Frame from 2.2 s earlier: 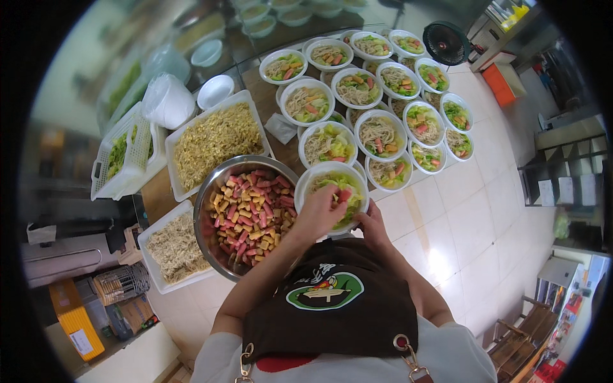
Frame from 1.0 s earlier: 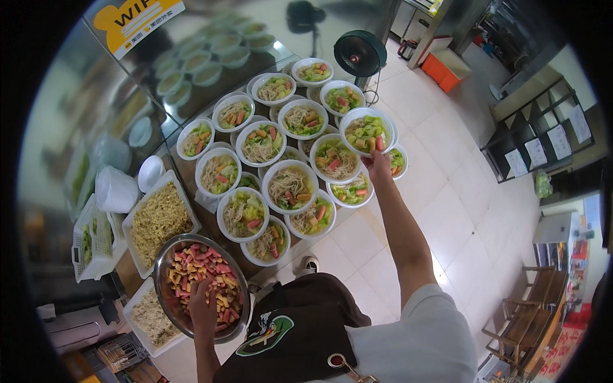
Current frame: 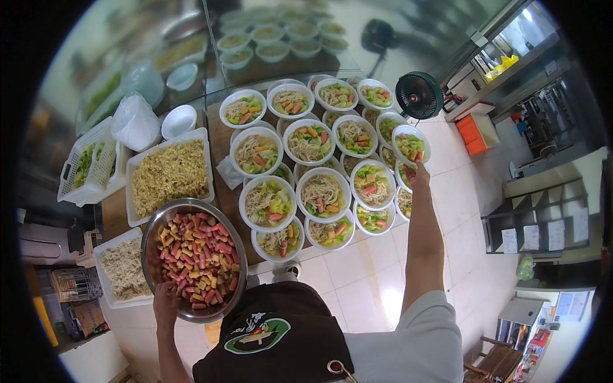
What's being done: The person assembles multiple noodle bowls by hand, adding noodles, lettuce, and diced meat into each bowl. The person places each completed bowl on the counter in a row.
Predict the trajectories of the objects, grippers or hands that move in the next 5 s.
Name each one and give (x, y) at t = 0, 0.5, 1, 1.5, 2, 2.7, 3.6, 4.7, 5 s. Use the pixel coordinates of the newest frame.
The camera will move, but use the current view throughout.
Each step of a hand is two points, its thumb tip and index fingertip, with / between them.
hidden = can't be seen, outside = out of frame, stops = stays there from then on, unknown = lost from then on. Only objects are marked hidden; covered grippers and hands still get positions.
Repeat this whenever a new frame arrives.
white plastic bowl: (179, 122) (179, 122) (179, 122) (178, 116) (176, 116) (174, 115) (236, 245) (178, 241) (212, 258)
handful of bean sprouts: hidden hidden hidden hidden hidden hidden (197, 179) (191, 239) (230, 260)
left hand: (176, 292)/(174, 284) (149, 209)/(149, 204) (198, 128)/(196, 126) (194, 128)/(191, 125) (183, 126)/(180, 126) (173, 124)/(174, 119) (200, 191)/(204, 178) (182, 237)/(182, 224) (172, 196)/(169, 192)
right hand: (418, 159)/(414, 162) (372, 211)/(367, 211) (315, 321)/(314, 319) (318, 313)/(317, 312) (311, 312)/(309, 311) (311, 318)/(309, 318) (260, 266)/(261, 250) (207, 253)/(208, 234) (241, 272)/(243, 257)

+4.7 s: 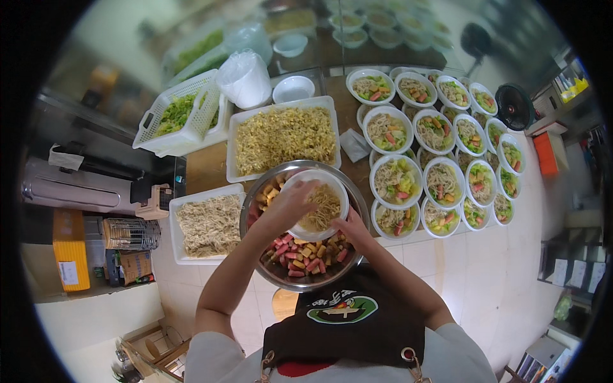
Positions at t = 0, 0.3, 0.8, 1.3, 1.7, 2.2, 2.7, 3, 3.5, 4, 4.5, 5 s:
white plastic bowl: (315, 204) (343, 227) (353, 222) (327, 223) (337, 235) (314, 233) (284, 238) (303, 235) (318, 234) (304, 232) (303, 238) (327, 238)
handful of bean sprouts: (323, 205) (348, 232) (358, 226) (333, 224) (343, 237) (322, 235) (294, 235) (314, 232) hidden hidden hidden hidden
handful of pale noodles: hidden hidden hidden hidden hidden (192, 235) (267, 240) (301, 238) (320, 236) (304, 233) (302, 238) (327, 231)
pinch of pale noodles: hidden hidden hidden hidden hidden hidden hidden hidden hidden (177, 227) (191, 230) (321, 235)
left hand: (314, 201)/(314, 188) (289, 160)/(285, 155) (281, 139)/(283, 133) (298, 226)/(300, 216) (238, 237)/(233, 232) (198, 234)/(195, 227) (258, 248)/(260, 230) (232, 223)/(231, 215) (221, 243)/(218, 241) (181, 222)/(180, 224) (194, 222)/(196, 225) (327, 251)/(330, 239)
right hand: (333, 221)/(333, 203) (360, 245)/(360, 231) (369, 245)/(370, 229) (349, 238)/(346, 225) (359, 249)/(358, 236) (338, 245)/(336, 234) (309, 248)/(306, 230) (327, 248)/(325, 231) (343, 247)/(341, 234) (332, 242)/(327, 230) (328, 251)/(325, 234) (349, 254)/(346, 235)

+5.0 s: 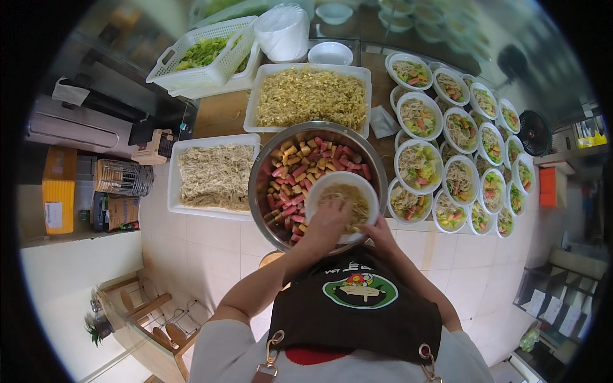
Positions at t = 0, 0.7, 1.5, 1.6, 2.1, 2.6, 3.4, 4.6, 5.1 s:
white plastic bowl: (342, 207) (378, 201) (347, 193) (345, 190) (322, 164) (288, 129) (323, 150) (320, 140) (327, 150)
handful of pale noodles: (342, 200) (374, 203) (343, 193) (340, 190) (319, 162) (293, 136) hidden hidden hidden
handful of chopped lettuce: hidden hidden (229, 42) (229, 42) (203, 44) (281, 100) (337, 143) (325, 143) (335, 153)
few lettuce pieces: hidden hidden hidden hidden hidden hidden hidden (207, 46) (329, 147)
left hand: (341, 220)/(346, 208) (298, 182)/(302, 172) (241, 56)/(233, 44) (244, 59)/(240, 44) (212, 52)/(212, 43) (275, 111)/(283, 89) (326, 164)/(336, 150) (207, 52)/(214, 44) (323, 153)/(329, 145)
right hand: (360, 227)/(359, 208) (392, 227)/(391, 210) (352, 218)/(360, 205) (348, 215)/(356, 202) (330, 187)/(337, 172) (306, 148)/(310, 132) (342, 175)/(344, 154) (331, 163)/(335, 152) (345, 177)/(347, 157)

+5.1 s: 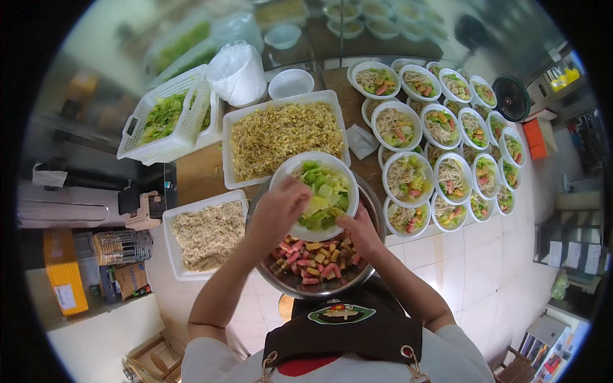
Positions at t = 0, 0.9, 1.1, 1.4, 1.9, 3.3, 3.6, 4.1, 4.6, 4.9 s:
white plastic bowl: (314, 195) (400, 231) (398, 230) (402, 227) (413, 226) (405, 228) (405, 225) (399, 226) (405, 228) (404, 227)
handful of chopped lettuce: (323, 196) (403, 230) (401, 229) (404, 225) (414, 225) (408, 227) (407, 225) (402, 225) (409, 227) (408, 225)
yellow sausage pieces: hidden hidden hidden hidden hidden (285, 214) (308, 223) (395, 237) (386, 235) (386, 233)
left hand: (311, 207)/(315, 197) (383, 248)/(390, 236) (316, 245)/(320, 236) (326, 232)/(326, 226) (340, 236)/(338, 226) (291, 211)/(291, 212) (315, 227)/(313, 227) (399, 230)/(398, 219) (328, 201)/(328, 192) (351, 210)/(353, 198)
right hand: (339, 220)/(336, 196) (419, 252)/(414, 235) (416, 252)/(411, 235) (419, 250)/(414, 234) (429, 247)/(424, 233) (423, 249)/(417, 234) (423, 248)/(416, 232) (415, 249)/(413, 227) (423, 251)/(419, 234) (421, 250)/(417, 232)

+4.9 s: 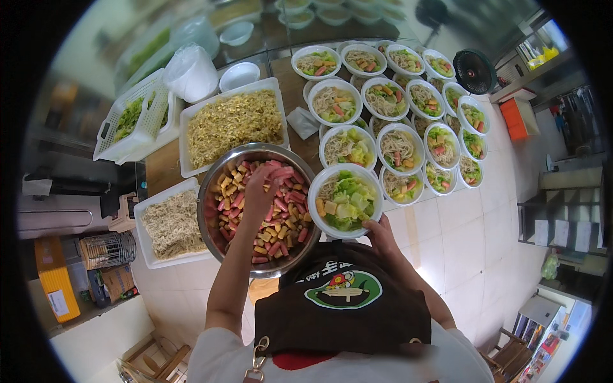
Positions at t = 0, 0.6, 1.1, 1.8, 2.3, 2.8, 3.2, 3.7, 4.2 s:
white plastic bowl: (345, 200) (334, 216) (338, 220) (350, 219) (353, 213) (346, 211) (311, 212) (249, 186) (204, 191)
handful of chopped lettuce: (351, 199) (335, 208) (337, 214) (333, 206) (336, 198) (337, 198) (325, 200) (282, 185) (244, 191)
yellow sausage pieces: (326, 208) (331, 210) (337, 212) (348, 208) (352, 206) (353, 203) (341, 196) (299, 182) (258, 188)
pink sausage pieces: (280, 175) (324, 236) (321, 239) (337, 232) (352, 224) (349, 225) (342, 218) (297, 205) (259, 209)
pinch of pale noodles: hidden hidden hidden hidden hidden hidden hidden (190, 209) (163, 201)
left hand: (283, 184)/(284, 173) (320, 229)/(319, 220) (338, 226)/(337, 207) (330, 244)/(330, 237) (349, 227)/(350, 219) (334, 222)/(336, 219) (260, 235)/(259, 230) (191, 217)/(189, 213) (164, 207)/(160, 200)
right hand: (364, 223)/(361, 206) (352, 229)/(346, 210) (349, 232)/(344, 209) (353, 231)/(347, 207) (352, 227)/(347, 207) (357, 226)/(349, 215) (352, 220)/(345, 215) (303, 208)/(298, 203) (264, 210)/(259, 196)

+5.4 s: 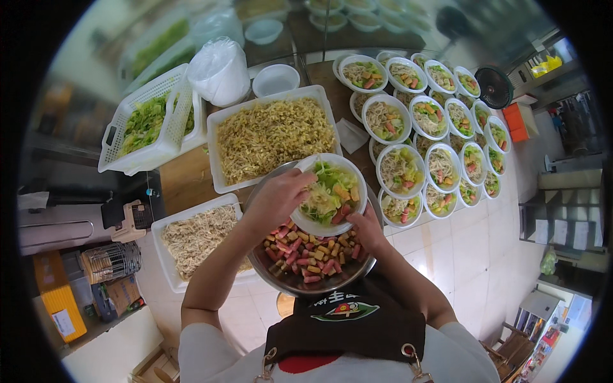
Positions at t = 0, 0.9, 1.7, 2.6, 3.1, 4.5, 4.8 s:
white plastic bowl: (327, 194) (494, 108) (482, 94) stops
white plastic bowl: (276, 81) (276, 81) (276, 81) (276, 81) (294, 69) (374, 175) (363, 184)
handful of chopped lettuce: (330, 189) (475, 105) (475, 95) hidden hidden hidden hidden
yellow sausage pieces: (347, 192) (481, 116) hidden hidden hidden hidden hidden
pink sausage pieces: (342, 214) (472, 119) hidden hidden hidden hidden hidden
left hand: (304, 188)/(308, 177) (263, 141)/(259, 140) (271, 215)/(268, 210) (269, 207)/(265, 205) (233, 261)/(232, 255) (288, 142)/(285, 132) (266, 140)/(265, 126)
right hand: (350, 215)/(342, 200) (474, 123)/(473, 119) (470, 101)/(467, 99) (306, 89)/(307, 87) (317, 71)/(320, 72) (394, 197)/(390, 180) (387, 204)/(384, 184)

